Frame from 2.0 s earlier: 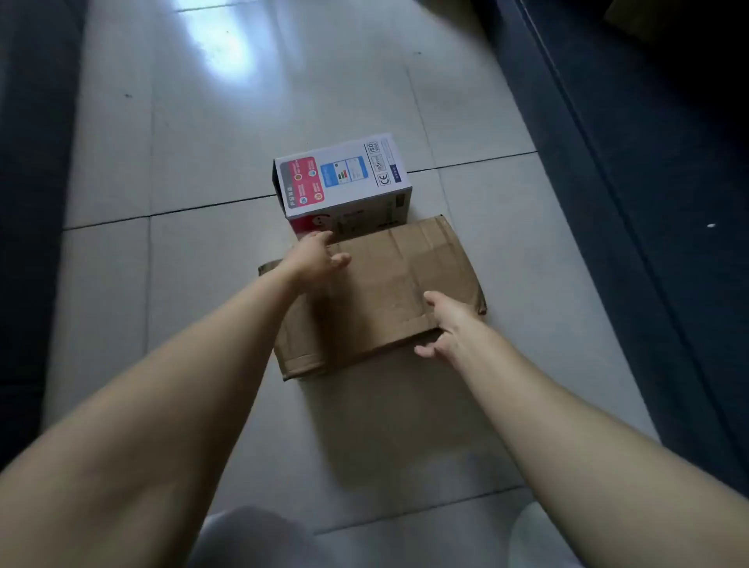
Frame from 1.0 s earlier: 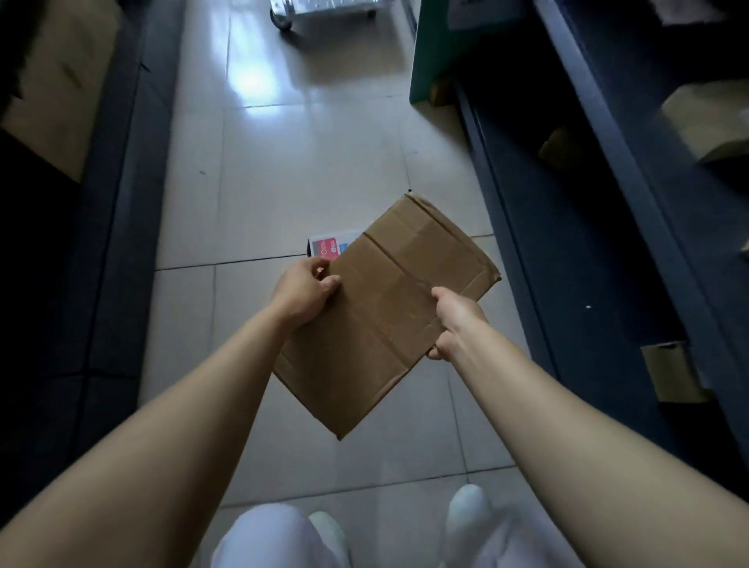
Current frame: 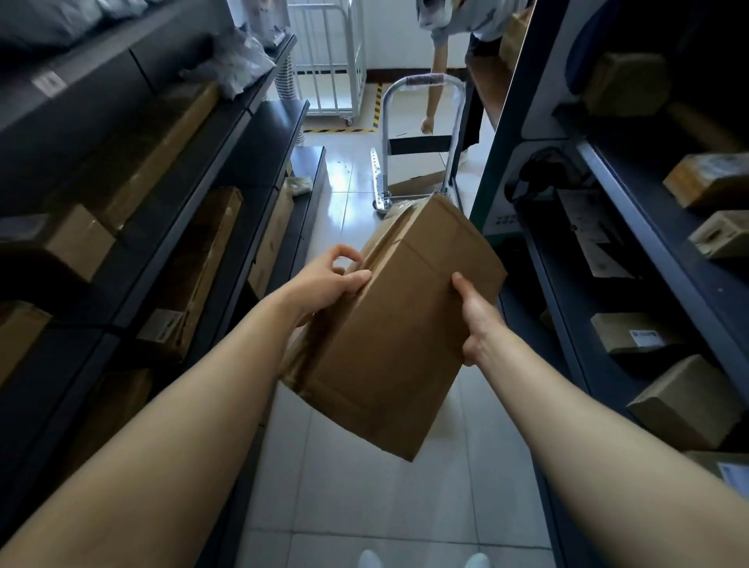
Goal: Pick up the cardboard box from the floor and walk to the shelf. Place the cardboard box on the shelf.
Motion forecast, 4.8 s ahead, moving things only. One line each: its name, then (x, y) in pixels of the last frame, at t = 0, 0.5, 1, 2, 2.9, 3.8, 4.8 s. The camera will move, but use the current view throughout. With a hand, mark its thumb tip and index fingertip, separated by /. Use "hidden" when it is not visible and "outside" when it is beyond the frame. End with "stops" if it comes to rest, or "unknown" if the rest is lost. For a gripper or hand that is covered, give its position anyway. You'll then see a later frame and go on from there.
brown cardboard box: (392, 326) (368, 304) (384, 280) (358, 277) (310, 269) outside hidden
left hand: (376, 273)/(368, 265) (366, 251)/(346, 250) (390, 264)/(379, 226) (317, 246)/(313, 273) (256, 256)/(244, 247) outside unknown
right hand: (445, 267)/(460, 301) (355, 230)/(385, 267) (369, 223)/(432, 235) (380, 208)/(406, 227) (347, 162)/(342, 201) outside/(14, 204) unknown

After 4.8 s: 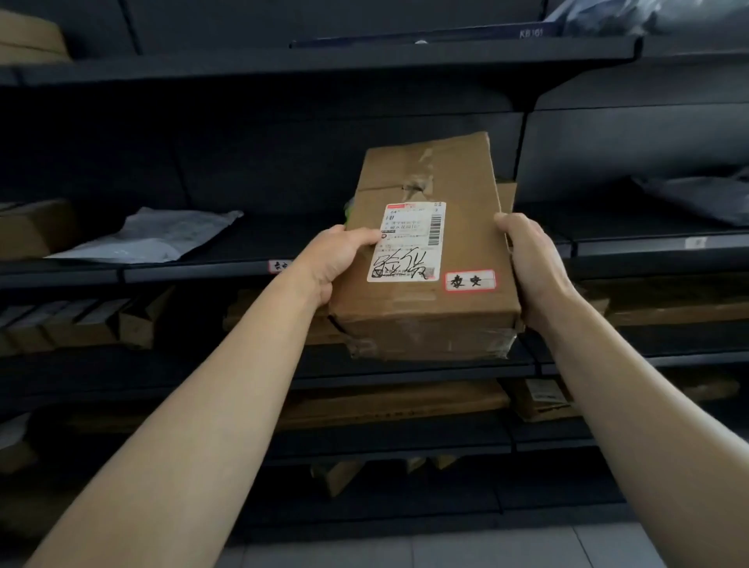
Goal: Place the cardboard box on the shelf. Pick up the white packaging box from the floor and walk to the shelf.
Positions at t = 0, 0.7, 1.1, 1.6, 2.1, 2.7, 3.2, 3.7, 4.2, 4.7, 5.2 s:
brown cardboard box: (425, 248) (233, 204) (231, 187) (254, 201) (261, 209) (254, 213) (254, 213) hidden hidden hidden hidden
left hand: (383, 231)/(377, 237) (177, 193)/(190, 191) (195, 175)/(202, 178) (219, 189)/(228, 193) (223, 198)/(230, 201) (209, 145)/(207, 135) (254, 128)/(274, 118) (441, 205)/(532, 202) unknown
right hand: (495, 215)/(485, 220) (297, 161)/(286, 184) (288, 158)/(281, 175) (299, 173)/(307, 182) (304, 182)/(309, 192) (311, 150)/(316, 151) (328, 139)/(347, 129) (582, 228)/(683, 233) unknown

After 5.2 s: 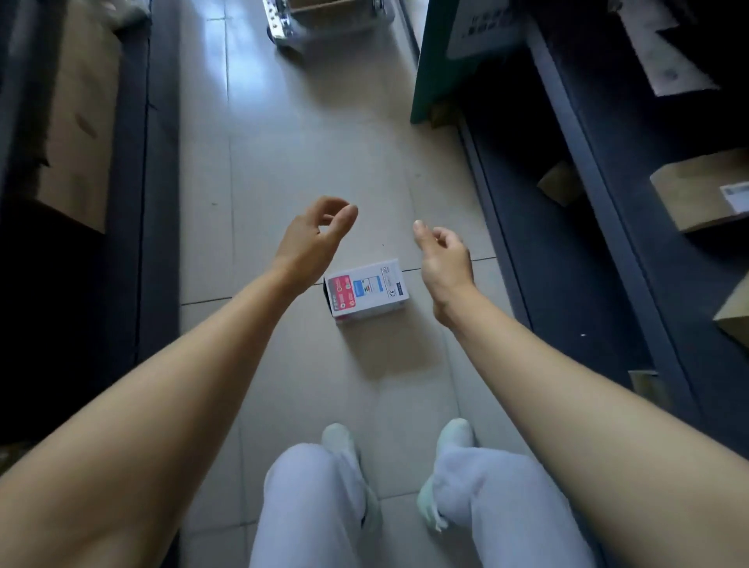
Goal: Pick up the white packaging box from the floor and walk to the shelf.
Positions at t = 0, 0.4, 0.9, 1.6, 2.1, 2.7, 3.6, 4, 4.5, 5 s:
white packaging box with pink print: (366, 292) (366, 292) (368, 290) (378, 246) (349, 6) hidden hidden hidden hidden hidden
left hand: (353, 209)/(353, 210) (362, 271)/(351, 264) (368, 275)/(354, 265) (371, 235)/(356, 234) outside unknown
right hand: (415, 224)/(428, 233) (399, 284)/(395, 293) (378, 284)/(373, 288) (383, 230)/(393, 232) outside unknown

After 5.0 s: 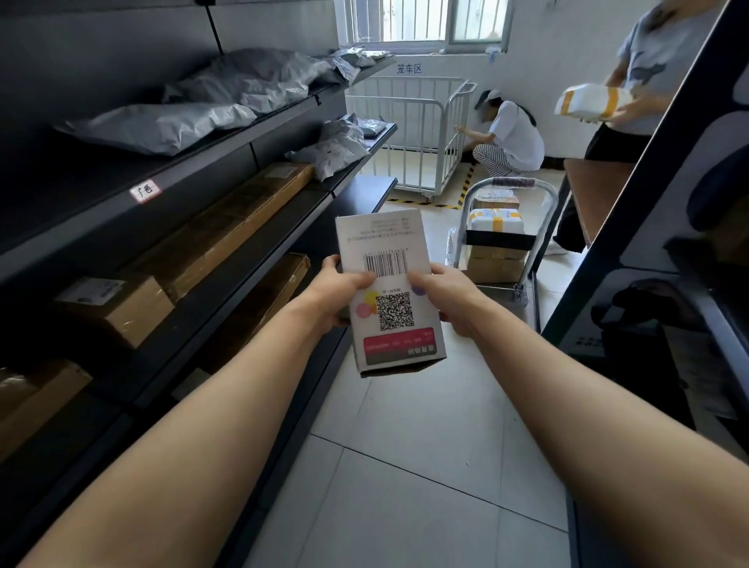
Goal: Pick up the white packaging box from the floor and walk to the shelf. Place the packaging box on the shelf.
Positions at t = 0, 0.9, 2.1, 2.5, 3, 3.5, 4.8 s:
white packaging box with pink print: (390, 293) (395, 272) (270, 274) (207, 269) (107, 183) (97, 167) (33, 137)
left hand: (373, 279)/(348, 260) (357, 268)/(357, 265) (214, 239)/(175, 268) (32, 228)/(149, 240) (83, 223)/(49, 195) outside/(87, 194) outside
right hand: (413, 280)/(405, 275) (439, 235)/(423, 262) (287, 246)/(287, 245) (240, 236)/(197, 218) (114, 108)/(110, 112) (63, 118)/(89, 89) (28, 80)/(41, 83)

